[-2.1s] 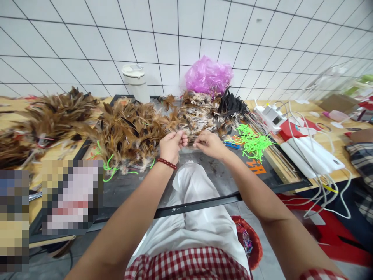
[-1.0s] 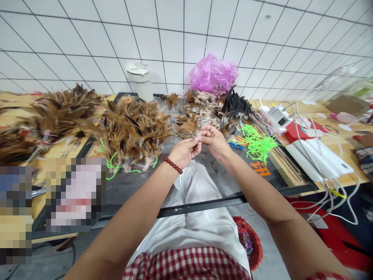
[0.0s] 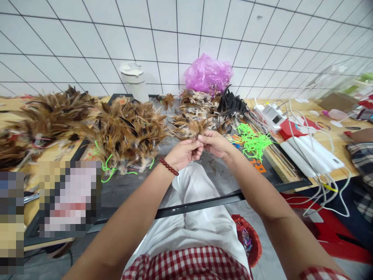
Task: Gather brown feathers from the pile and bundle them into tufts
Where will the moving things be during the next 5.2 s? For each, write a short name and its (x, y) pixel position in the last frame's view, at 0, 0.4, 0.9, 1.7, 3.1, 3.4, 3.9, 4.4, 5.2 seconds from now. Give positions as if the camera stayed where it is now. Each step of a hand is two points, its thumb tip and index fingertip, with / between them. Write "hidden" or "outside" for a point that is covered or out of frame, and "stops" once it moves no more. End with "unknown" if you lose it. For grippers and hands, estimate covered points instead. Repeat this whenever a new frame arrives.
brown feather tuft: (196, 129) (186, 124) (165, 121) (181, 125) (184, 126) (196, 132) (181, 128) (182, 129) (194, 132)
left hand: (202, 142)/(202, 146) (195, 134)/(195, 138) (177, 127)/(179, 131) (191, 135)/(192, 137) (192, 138)/(194, 139) (202, 146)/(203, 148) (193, 137)/(194, 137) (194, 136)/(195, 138) (196, 136)/(191, 127)
right hand: (199, 137)/(201, 142) (196, 135)/(196, 135) (199, 139)/(194, 137) (200, 134)/(203, 135) (195, 136)/(195, 133) (199, 139)/(200, 145) (191, 149)/(194, 122) (195, 141)/(196, 119) (196, 133)/(196, 140)

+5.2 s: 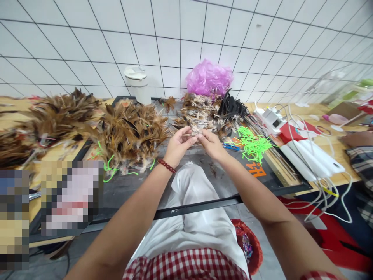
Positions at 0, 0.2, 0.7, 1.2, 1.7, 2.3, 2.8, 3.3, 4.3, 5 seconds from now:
brown feather tuft: (195, 134) (198, 150) (195, 138) (182, 151) (190, 152) (191, 150) (192, 155) (183, 150) (189, 144) (191, 142)
left hand: (197, 137)/(192, 129) (197, 135)/(197, 142) (189, 131)/(189, 134) (182, 132)/(181, 136) (196, 138)/(195, 142) (198, 138)/(196, 144) (201, 139)/(201, 146) (182, 129)/(182, 137) (190, 135)/(193, 141) (192, 136)/(194, 143)
right hand: (197, 135)/(197, 142) (192, 139)/(193, 146) (200, 138)/(202, 145) (207, 157)/(204, 152) (200, 141)/(197, 144) (196, 144)/(194, 135) (196, 137)/(199, 140) (205, 143)/(203, 144) (205, 144)/(204, 144) (202, 142)/(199, 143)

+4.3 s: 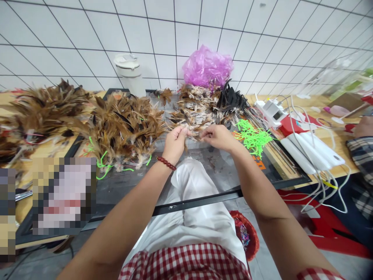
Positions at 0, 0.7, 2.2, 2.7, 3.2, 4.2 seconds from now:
right hand: (203, 139)/(202, 139) (199, 137)/(197, 138) (197, 135)/(193, 131) (193, 131)/(192, 132) (196, 127)/(195, 127) (200, 127)/(200, 128)

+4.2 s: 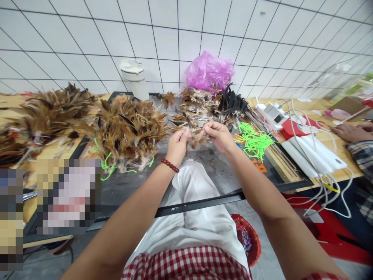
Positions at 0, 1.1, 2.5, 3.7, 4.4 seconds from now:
right hand: (203, 129)/(202, 131) (200, 130)/(198, 132) (199, 139)/(193, 132) (203, 135)/(199, 134) (196, 137)/(188, 128)

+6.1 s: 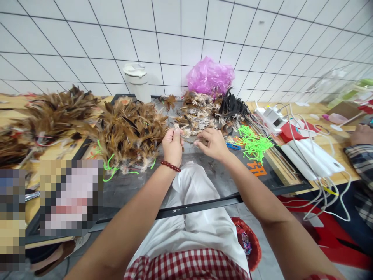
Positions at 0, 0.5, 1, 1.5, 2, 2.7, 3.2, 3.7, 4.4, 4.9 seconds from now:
brown feather tuft: (181, 137) (191, 140) (191, 135) (185, 140) (191, 138) (192, 143) (194, 149) (194, 151) stops
left hand: (180, 127)/(182, 134) (192, 137)/(195, 142) (192, 137)/(194, 141) (185, 130)/(188, 133) (192, 133)/(192, 140) (194, 136)/(194, 140) (196, 134)/(194, 141) (196, 135)/(194, 143) (202, 138)/(200, 146) (199, 135)/(197, 144)
right hand: (196, 144)/(197, 139) (199, 140)/(195, 141) (201, 136)/(199, 135) (201, 137)/(200, 135) (195, 140)/(200, 133) (192, 142)/(192, 132) (196, 137)/(195, 135) (196, 136)/(195, 134) (199, 135)/(193, 134) (198, 143)/(190, 131)

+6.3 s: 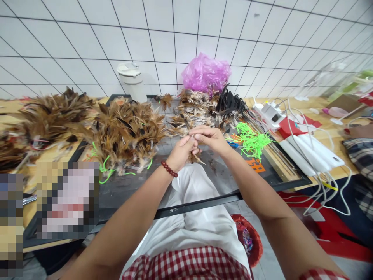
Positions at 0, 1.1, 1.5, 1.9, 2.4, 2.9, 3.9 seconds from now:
brown feather tuft: (195, 154) (191, 151) (182, 145) (176, 144) (180, 149) (183, 151) (188, 152)
neon green cord: hidden hidden hidden hidden (238, 128) (227, 132) (196, 142)
left hand: (198, 136)/(196, 145) (198, 138)/(200, 142) (182, 127)/(184, 132) (174, 122)/(175, 129) (180, 127)/(181, 133) (186, 130)/(186, 135) (194, 135)/(193, 139)
right hand: (196, 137)/(190, 135) (194, 135)/(194, 136) (195, 130)/(196, 129) (207, 131)/(207, 122) (240, 128)/(239, 127) (236, 129)/(235, 130) (247, 123)/(247, 119)

